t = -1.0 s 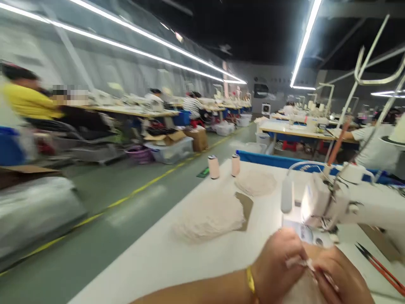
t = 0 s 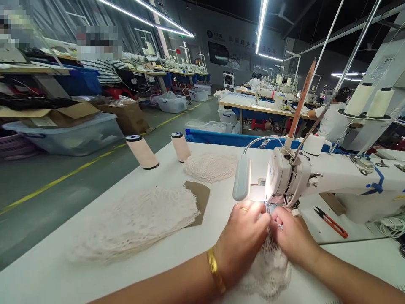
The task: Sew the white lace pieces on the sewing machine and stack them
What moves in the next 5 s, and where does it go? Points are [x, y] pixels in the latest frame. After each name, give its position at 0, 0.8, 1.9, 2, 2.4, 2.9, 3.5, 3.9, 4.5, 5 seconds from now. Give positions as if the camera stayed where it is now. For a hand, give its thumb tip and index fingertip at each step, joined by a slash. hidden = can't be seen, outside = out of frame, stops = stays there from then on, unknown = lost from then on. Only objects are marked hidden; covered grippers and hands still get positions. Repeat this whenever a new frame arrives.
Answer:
white lace piece: [269, 266] [272, 257] [272, 241] [270, 242] [270, 223] [271, 217] [271, 225] [270, 217] [271, 211] [268, 211]
left hand: [262, 225]/[263, 231] [266, 230]/[267, 234] [268, 254]/[264, 236] [267, 260]/[264, 237] [256, 230]/[261, 231] [266, 227]/[262, 230] [268, 243]/[267, 257] [269, 235]/[268, 246] [265, 214]/[266, 222] [265, 221]/[267, 228]
right hand: [275, 221]/[274, 227] [280, 225]/[269, 224] [277, 242]/[271, 233] [273, 249]/[271, 238] [281, 230]/[276, 234] [283, 214]/[278, 217] [273, 250]/[278, 259] [275, 238]/[284, 250] [279, 221]/[271, 218] [282, 217]/[273, 222]

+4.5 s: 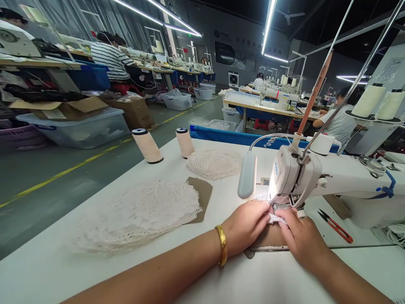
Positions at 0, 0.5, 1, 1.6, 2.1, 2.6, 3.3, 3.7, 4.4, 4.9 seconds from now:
white lace piece: [273, 211] [271, 211] [271, 214] [269, 208] [268, 204] [267, 200] [269, 243] [273, 242] [273, 233] [272, 219]
left hand: [268, 214]/[269, 223] [267, 221]/[269, 228] [268, 235]/[269, 246] [265, 229]/[271, 236] [264, 222]/[268, 228] [264, 216]/[267, 221] [271, 232]/[256, 234] [265, 234]/[264, 241] [267, 227]/[268, 234] [264, 244]/[268, 256]
right hand: [282, 222]/[274, 218] [285, 218]/[276, 222] [285, 241]/[274, 247] [287, 236]/[274, 235] [286, 229]/[272, 227] [283, 225]/[272, 218] [282, 234]/[267, 227] [290, 235]/[280, 243] [294, 232]/[277, 233] [288, 243]/[274, 249]

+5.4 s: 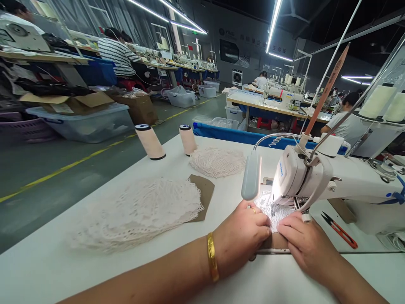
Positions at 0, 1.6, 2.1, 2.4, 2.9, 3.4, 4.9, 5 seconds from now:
white lace piece: [272, 211] [256, 235] [247, 254] [252, 256] [256, 257] [260, 255] [265, 250] [264, 249]
left hand: [263, 234]/[269, 239] [250, 223]/[246, 225] [253, 230]/[254, 216] [264, 235]/[261, 234] [270, 229]/[258, 241] [271, 231]/[270, 237] [268, 227]/[270, 237] [268, 225]/[270, 235]

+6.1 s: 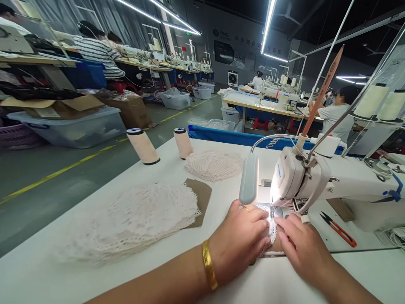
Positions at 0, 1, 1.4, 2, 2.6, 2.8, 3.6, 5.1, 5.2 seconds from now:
white lace piece: [269, 228] [268, 216] [268, 219] [264, 214] [266, 214] [265, 213] [267, 200] [277, 227] [277, 227]
left hand: [268, 237]/[264, 237] [260, 220]/[266, 230] [263, 238]/[267, 251] [266, 232]/[270, 240] [266, 235]/[272, 239] [266, 231]/[272, 236] [268, 218]/[267, 221] [268, 234]/[275, 239] [267, 234]/[274, 239]
right hand: [284, 231]/[273, 224] [281, 219]/[278, 229] [281, 239]/[273, 243] [284, 234]/[274, 237] [286, 235]/[275, 237] [285, 232]/[275, 234] [283, 226]/[274, 225] [289, 233]/[278, 236] [291, 233]/[277, 234]

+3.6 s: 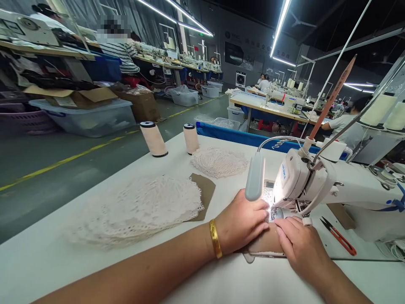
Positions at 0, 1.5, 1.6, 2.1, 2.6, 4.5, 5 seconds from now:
white lace piece: [268, 201] [277, 228] [276, 229] [275, 223] [270, 206] hidden [218, 162]
left hand: [268, 219]/[267, 222] [267, 235]/[274, 240] [267, 234]/[274, 240] [266, 228]/[271, 235] [266, 209]/[267, 214] unknown
right hand: [283, 228]/[273, 226] [289, 236]/[277, 238] [290, 235]/[276, 235] [290, 235]/[275, 238] [288, 226]/[275, 217] unknown

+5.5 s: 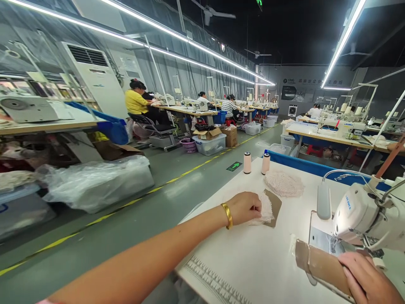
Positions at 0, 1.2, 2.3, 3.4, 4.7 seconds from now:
white lace piece: [263, 209] outside outside outside [331, 299]

